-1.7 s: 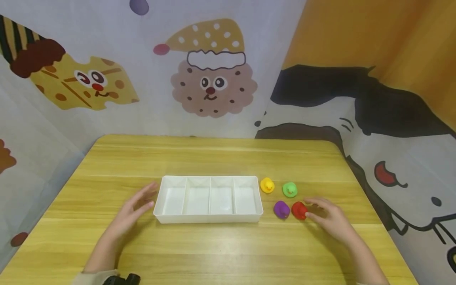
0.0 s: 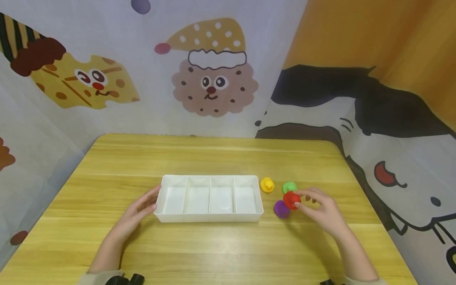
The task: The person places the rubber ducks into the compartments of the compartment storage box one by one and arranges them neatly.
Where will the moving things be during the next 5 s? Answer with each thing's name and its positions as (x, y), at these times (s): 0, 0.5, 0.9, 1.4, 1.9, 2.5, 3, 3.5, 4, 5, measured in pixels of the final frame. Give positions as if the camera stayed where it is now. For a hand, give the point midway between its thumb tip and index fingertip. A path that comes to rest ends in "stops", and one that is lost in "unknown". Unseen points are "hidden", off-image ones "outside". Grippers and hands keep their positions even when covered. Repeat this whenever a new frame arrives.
red rubber duck: (291, 200) (275, 194) (257, 190) (229, 189) (204, 188) (185, 190) (177, 191) (175, 193) (174, 196) (175, 200)
right hand: (296, 200) (279, 194) (260, 189) (232, 187) (204, 186) (184, 189) (176, 189) (172, 192) (172, 194) (171, 200)

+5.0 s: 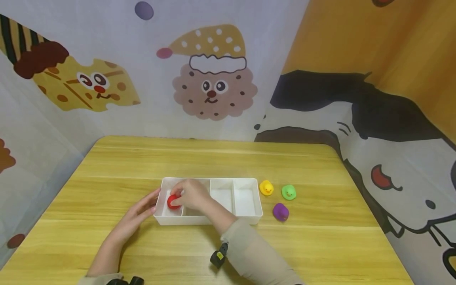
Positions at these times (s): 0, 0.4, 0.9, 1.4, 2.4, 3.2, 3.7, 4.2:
right hand: (170, 202) (172, 202) (170, 201) (176, 193) (210, 196) (254, 202) (272, 205) (285, 209)

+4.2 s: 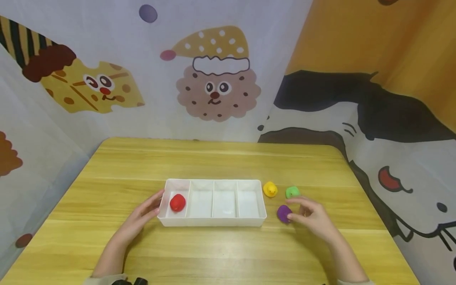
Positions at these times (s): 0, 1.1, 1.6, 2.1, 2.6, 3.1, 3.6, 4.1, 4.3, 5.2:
purple rubber duck: (284, 214) (285, 214) (285, 214) (285, 213) (283, 211) (274, 206) (258, 206) (243, 202) (235, 201) (211, 196)
right hand: (289, 211) (291, 215) (291, 215) (291, 215) (289, 213) (281, 209) (264, 208) (248, 204) (239, 203) (213, 196)

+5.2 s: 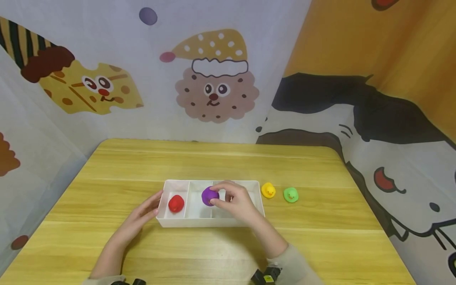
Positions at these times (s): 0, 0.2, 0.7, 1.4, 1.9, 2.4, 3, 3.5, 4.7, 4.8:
purple rubber duck: (210, 196) (207, 196) (203, 198) (202, 200) (200, 203) stops
right hand: (212, 197) (207, 195) (203, 197) (201, 199) (199, 203) (199, 203) (201, 200) (209, 196) (256, 193) (260, 193)

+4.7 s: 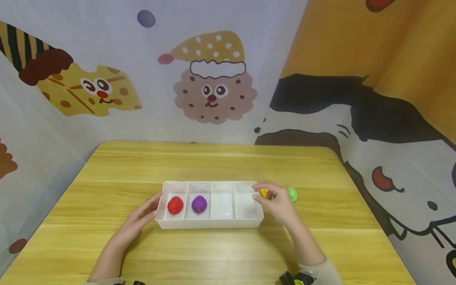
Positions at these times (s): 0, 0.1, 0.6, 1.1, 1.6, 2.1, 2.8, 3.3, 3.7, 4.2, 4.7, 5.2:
green rubber duck: (292, 194) (292, 194) (292, 194) (292, 194) (289, 195) (289, 195) (287, 193) (282, 191) (277, 189) (265, 187) (247, 190) (234, 194)
right hand: (254, 194) (259, 193) (282, 192) (291, 191) (292, 193) (293, 194) (291, 192) (288, 191) (281, 190) (268, 190) (250, 193) (236, 197)

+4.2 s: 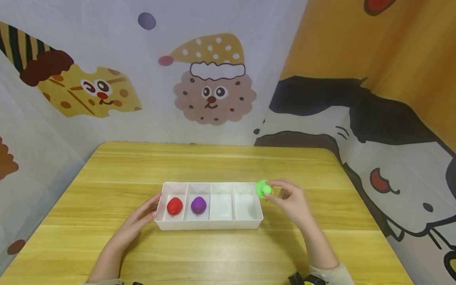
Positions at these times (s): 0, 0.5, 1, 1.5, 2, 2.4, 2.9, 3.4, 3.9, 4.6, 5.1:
green rubber duck: (264, 189) (246, 192) (233, 195) (228, 198) (224, 201) (223, 204) stops
right hand: (267, 192) (249, 194) (235, 198) (228, 200) (224, 202) (223, 204) (222, 206) (222, 206) (227, 200) (249, 194) (268, 189)

